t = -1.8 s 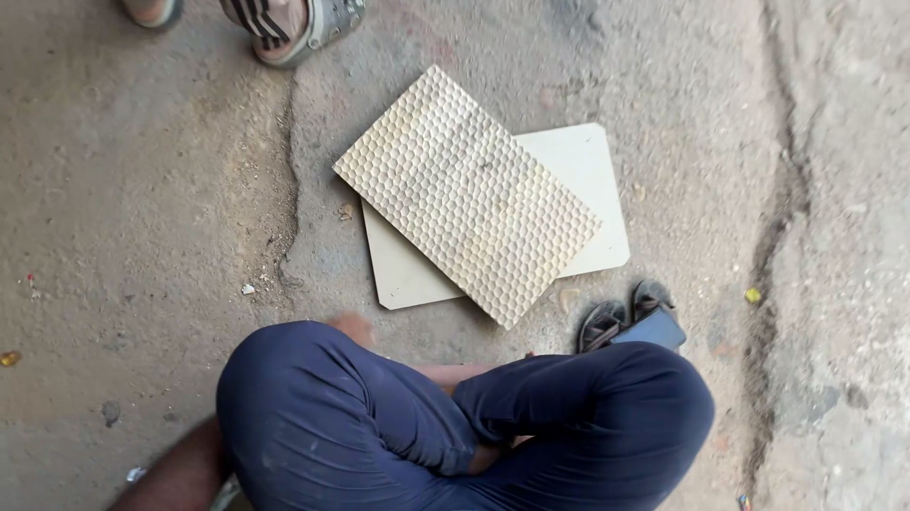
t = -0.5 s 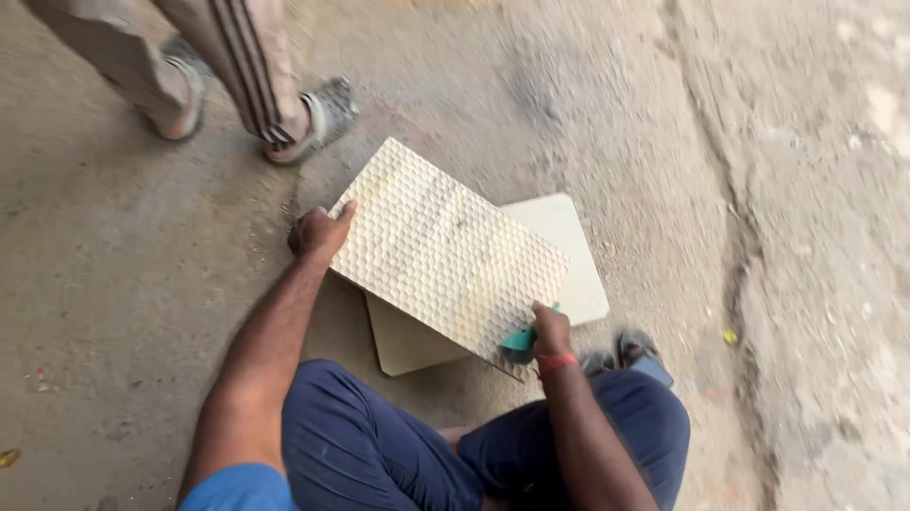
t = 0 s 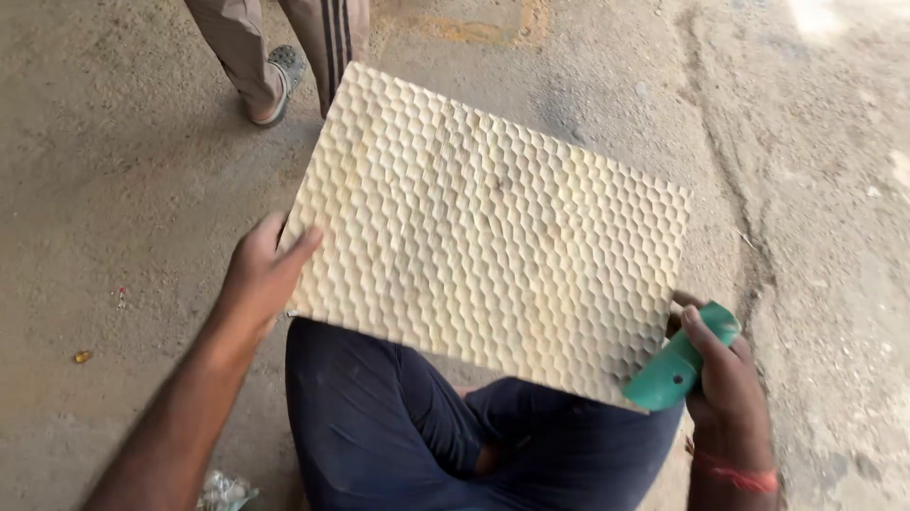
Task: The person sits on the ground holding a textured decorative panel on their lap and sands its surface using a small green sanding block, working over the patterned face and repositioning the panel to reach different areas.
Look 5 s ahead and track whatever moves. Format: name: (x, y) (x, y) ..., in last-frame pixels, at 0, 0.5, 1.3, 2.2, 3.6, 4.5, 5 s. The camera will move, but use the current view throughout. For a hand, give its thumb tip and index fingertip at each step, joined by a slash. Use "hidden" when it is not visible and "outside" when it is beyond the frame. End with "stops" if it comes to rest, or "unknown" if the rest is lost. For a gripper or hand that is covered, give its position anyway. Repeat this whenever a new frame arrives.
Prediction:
honeycomb-textured wooden panel: (491, 241) (509, 479) (502, 500) (499, 494) (494, 487) stops
green sandpaper piece: (680, 361) outside outside outside outside (604, 431) (598, 418)
left hand: (319, 231)/(317, 223) (351, 500)/(344, 496) outside/(370, 472) (534, 414)/(497, 381) (527, 416)/(495, 377) (517, 401)/(498, 375) (518, 400)/(496, 375)
right hand: (690, 313)/(674, 298) outside/(698, 496) outside outside/(653, 495) (609, 501)/(615, 485) (586, 410)/(589, 403) (584, 398)/(586, 401)

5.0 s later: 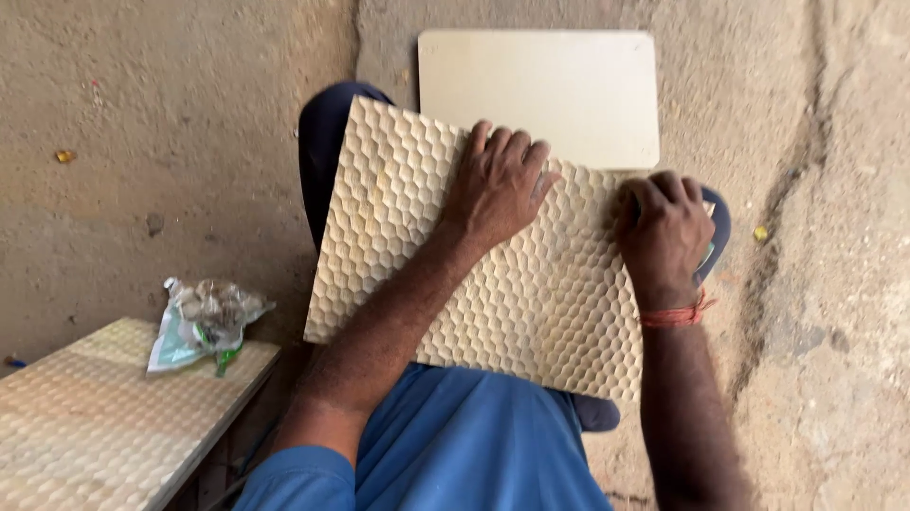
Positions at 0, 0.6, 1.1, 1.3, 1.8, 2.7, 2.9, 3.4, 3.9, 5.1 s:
green sandpaper piece: (636, 213) (637, 209) (633, 233) (634, 224) (636, 211) (637, 209) (638, 220) (665, 216) (648, 199) (635, 201)
right hand: (628, 190)/(628, 194) (628, 195)/(628, 193) (624, 204)/(627, 202) (628, 204)/(629, 203) (630, 197)/(627, 198) (634, 203)/(631, 199) (636, 200)/(634, 198) (656, 176)/(654, 181) (637, 182)/(637, 189) (624, 187)/(625, 190)

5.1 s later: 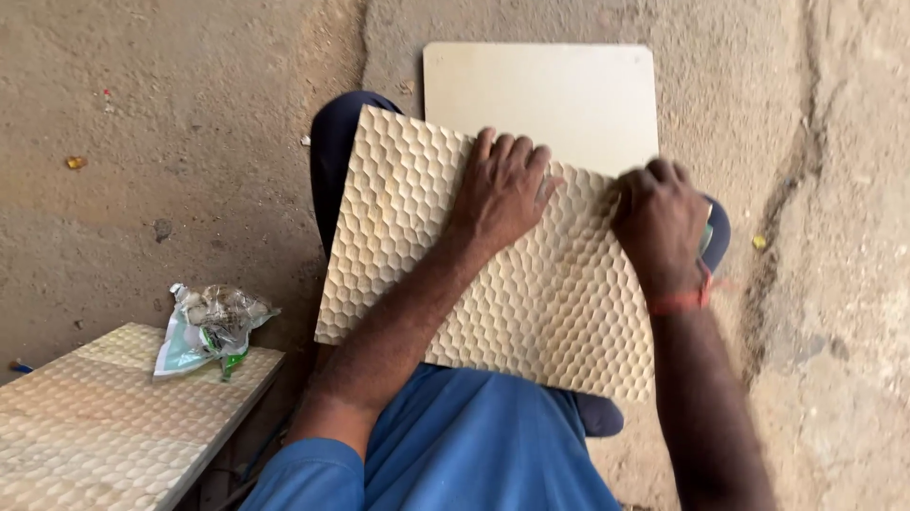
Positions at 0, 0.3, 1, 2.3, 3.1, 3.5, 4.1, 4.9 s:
green sandpaper piece: (630, 206) (627, 199) (624, 219) (618, 207) (619, 233) (618, 193) (615, 185) (617, 196)
right hand: (619, 192)/(620, 195) (623, 184)/(620, 193) (618, 195)/(617, 200) (613, 196)/(609, 208) (613, 205)/(607, 213) (607, 179)/(610, 185) (611, 172)/(609, 187) (606, 177)/(601, 188)

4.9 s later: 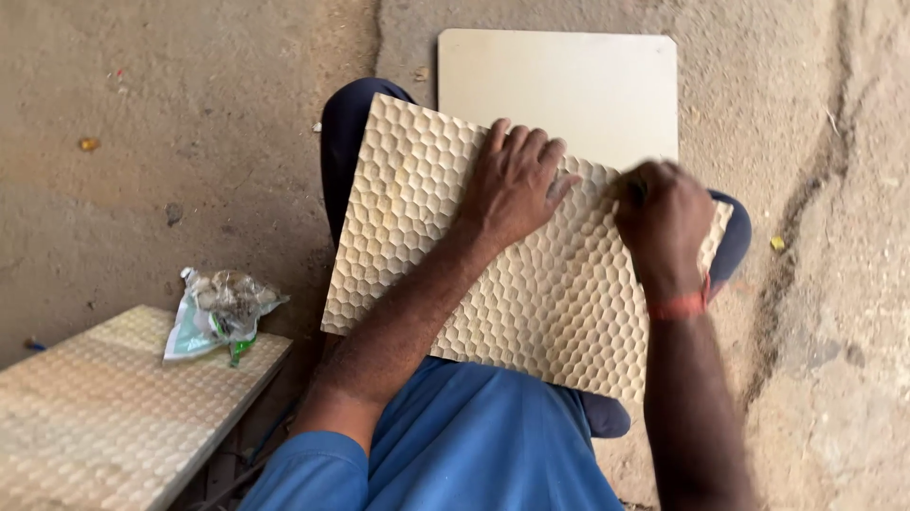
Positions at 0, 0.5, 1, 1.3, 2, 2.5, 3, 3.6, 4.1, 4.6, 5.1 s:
green sandpaper piece: (637, 193) (653, 211) (629, 206) (629, 193) (624, 214) (625, 201) (629, 193) (628, 191) (624, 197) (627, 177) (620, 206)
left hand: (575, 182)/(551, 145) (576, 183)/(550, 147) (576, 186)/(552, 150) (575, 183)/(551, 145) (576, 179)/(551, 142) (574, 180)/(551, 142) (564, 173)/(551, 142) (515, 126)/(519, 98) (523, 129)/(522, 99) (533, 135)/(528, 108) (538, 141)/(532, 116)
right hand: (627, 173)/(621, 185) (652, 175)/(649, 172) (621, 188)/(619, 195) (624, 177)/(623, 193) (618, 189)/(621, 202) (619, 182)/(617, 198) (610, 167)/(614, 180) (620, 163)/(617, 176) (613, 163)/(616, 181) (614, 162)/(613, 178) (605, 181)/(610, 192)

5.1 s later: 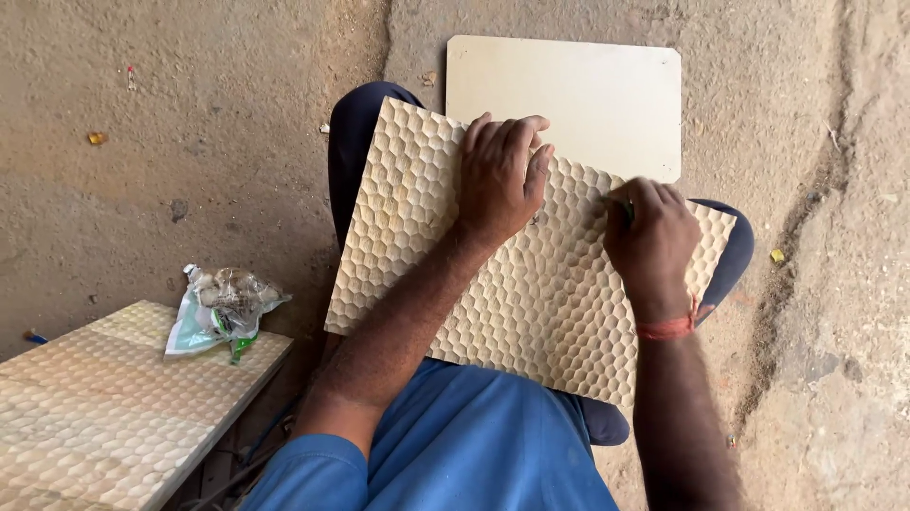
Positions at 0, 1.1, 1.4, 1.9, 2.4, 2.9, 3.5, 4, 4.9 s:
green sandpaper piece: (627, 212) (616, 214) (619, 212) (611, 217) (606, 205) (675, 291) (661, 265) (612, 233) (617, 233)
left hand: (548, 145)/(544, 120) (548, 145)/(544, 129) (550, 148)/(546, 130) (551, 149)/(543, 131) (550, 153)/(540, 137) (601, 251)/(605, 201) (605, 253)/(607, 208) (570, 196)/(581, 172) (563, 188)/(574, 161)
right hand: (613, 186)/(618, 197) (606, 188)/(611, 199) (604, 186)/(605, 200) (605, 193)/(603, 202) (603, 195)/(605, 203) (680, 255)/(694, 259) (657, 229)/(664, 225) (604, 215)/(605, 220) (608, 217)/(606, 222)

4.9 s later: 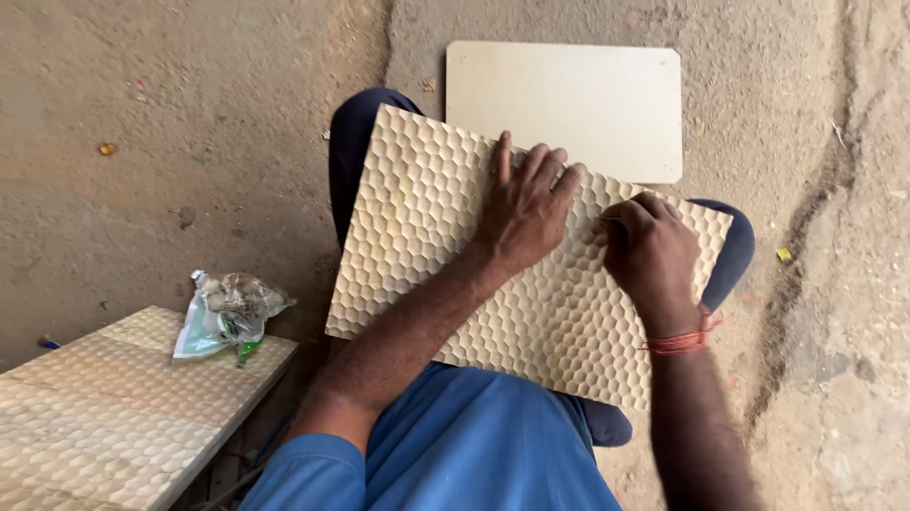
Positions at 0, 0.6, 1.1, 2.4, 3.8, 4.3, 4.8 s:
green sandpaper piece: (616, 230) (619, 232) (616, 225) (611, 225) (621, 219) (684, 257) (619, 241)
left hand: (561, 186)/(571, 159) (565, 187)/(573, 157) (563, 184)/(572, 156) (494, 116)/(484, 117) (492, 129)/(454, 126) stops
right hand: (606, 214)/(604, 219) (611, 217)/(606, 223) (607, 215)/(607, 217) (610, 212)/(609, 218) (606, 207)/(610, 214) (673, 217)/(675, 221) (615, 223)/(614, 233)

